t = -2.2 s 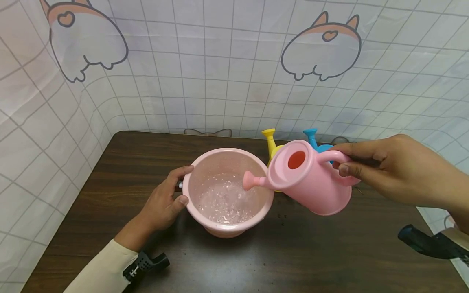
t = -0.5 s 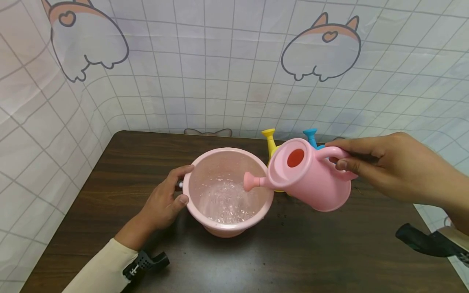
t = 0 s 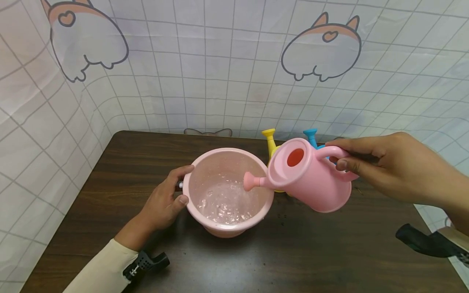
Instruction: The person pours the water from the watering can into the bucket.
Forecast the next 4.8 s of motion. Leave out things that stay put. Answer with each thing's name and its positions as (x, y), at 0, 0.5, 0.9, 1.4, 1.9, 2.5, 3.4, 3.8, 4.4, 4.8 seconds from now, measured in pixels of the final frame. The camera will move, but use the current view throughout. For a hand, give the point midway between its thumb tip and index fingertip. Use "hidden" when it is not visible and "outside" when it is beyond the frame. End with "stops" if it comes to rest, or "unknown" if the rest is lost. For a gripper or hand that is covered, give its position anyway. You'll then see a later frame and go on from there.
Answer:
right hand: (326, 154) (327, 156) (327, 155) (326, 155) (326, 153) (326, 153) (323, 151) (321, 151) (319, 151) (318, 149)

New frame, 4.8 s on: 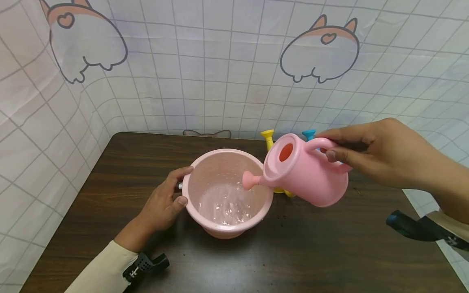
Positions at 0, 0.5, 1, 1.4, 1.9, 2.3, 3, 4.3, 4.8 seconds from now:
pink watering can: (306, 171) (302, 169) (297, 166) (295, 164) (288, 165) (284, 166) (289, 168) (309, 183) (311, 190)
right hand: (317, 151) (312, 146) (298, 144) (291, 141) (280, 142) (270, 144) (281, 147) (338, 173) (342, 191)

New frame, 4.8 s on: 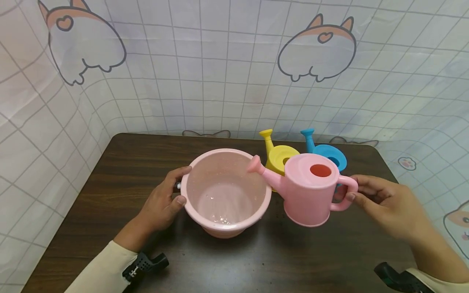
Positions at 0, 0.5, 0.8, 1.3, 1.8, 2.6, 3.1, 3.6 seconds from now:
pink watering can: (309, 188) (326, 180) (346, 169) (374, 160) (382, 162) (372, 176) (370, 178) (370, 180)
right hand: (340, 189) (356, 187) (376, 180) (398, 174) (399, 175) (385, 187) (384, 191) (380, 195)

